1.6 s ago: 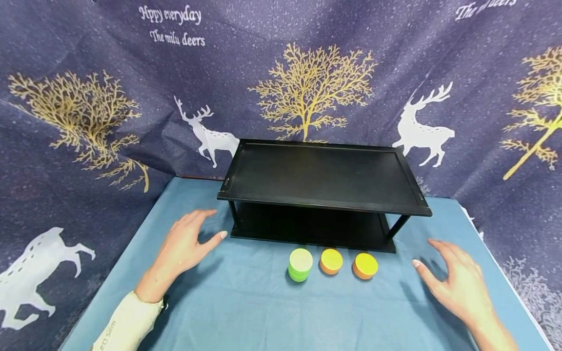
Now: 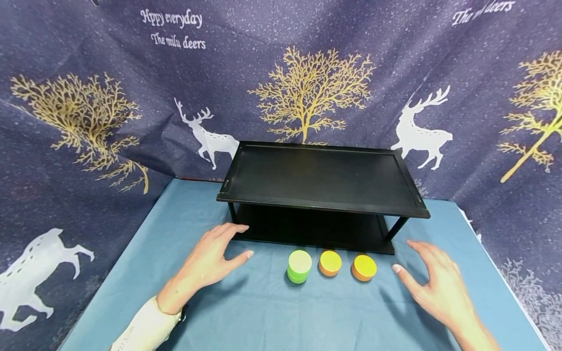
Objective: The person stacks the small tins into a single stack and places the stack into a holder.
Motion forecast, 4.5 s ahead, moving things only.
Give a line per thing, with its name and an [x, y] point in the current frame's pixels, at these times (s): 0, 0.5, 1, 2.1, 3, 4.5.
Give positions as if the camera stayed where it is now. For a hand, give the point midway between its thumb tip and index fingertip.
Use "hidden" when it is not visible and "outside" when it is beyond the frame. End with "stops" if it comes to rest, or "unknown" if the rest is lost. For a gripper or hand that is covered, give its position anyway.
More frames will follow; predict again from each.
left hand: [248, 242] [256, 244] [262, 248] [284, 260] [296, 265] [304, 271]
right hand: [401, 256] [396, 258] [392, 259] [376, 263] [366, 262] [354, 265]

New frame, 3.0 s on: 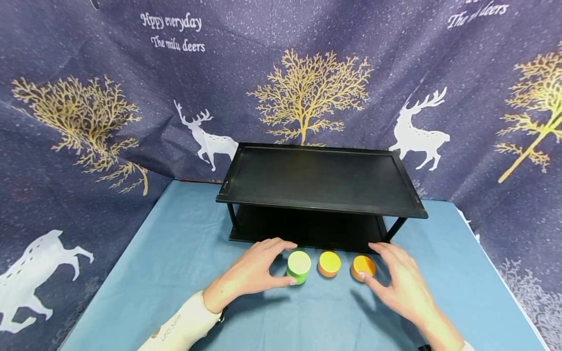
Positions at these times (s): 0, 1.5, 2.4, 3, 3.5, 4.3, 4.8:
small orange tin with yellow lid: [363, 268] [363, 268] [363, 268] [364, 267] [363, 263] [354, 258] [349, 256]
right hand: [365, 263] [353, 265] [358, 270] [359, 268] [358, 265] [349, 261] [344, 259]

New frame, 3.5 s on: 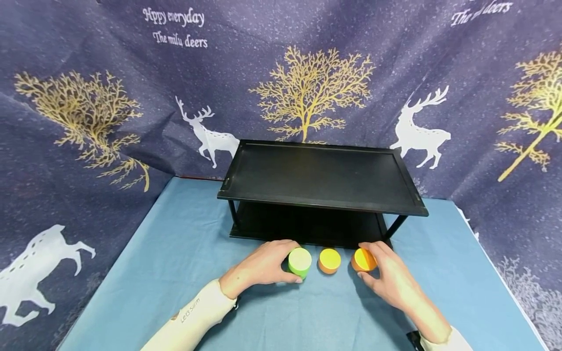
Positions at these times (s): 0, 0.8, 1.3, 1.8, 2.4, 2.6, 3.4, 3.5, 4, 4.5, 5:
small orange tin with yellow lid: [364, 260] [355, 255] [350, 253] [343, 252] [337, 251] [335, 251] [327, 251] [325, 250] [321, 250] [317, 250] [313, 249]
right hand: [359, 263] [349, 258] [344, 256] [338, 255] [332, 253] [330, 253] [321, 253] [319, 253] [315, 252] [311, 252] [305, 251]

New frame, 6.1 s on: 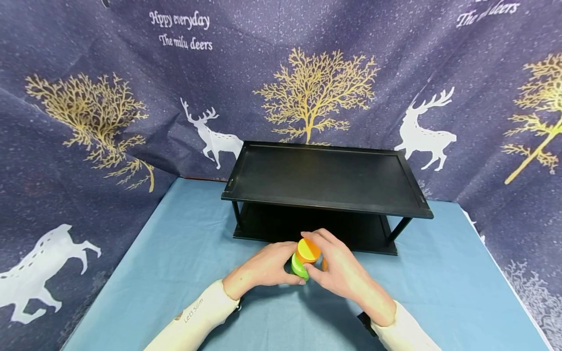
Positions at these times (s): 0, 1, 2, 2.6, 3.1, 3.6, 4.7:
right hand: [300, 252] [298, 256] [298, 257] [299, 255] [302, 256] [309, 258] [320, 262]

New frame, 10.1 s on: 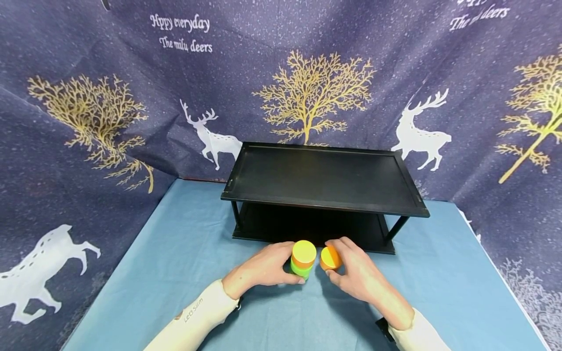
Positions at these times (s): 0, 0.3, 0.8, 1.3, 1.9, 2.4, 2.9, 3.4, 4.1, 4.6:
right hand: [326, 261] [325, 261] [324, 261] [325, 260] [324, 258] [324, 257] [324, 257] [324, 255] [326, 252] [325, 250]

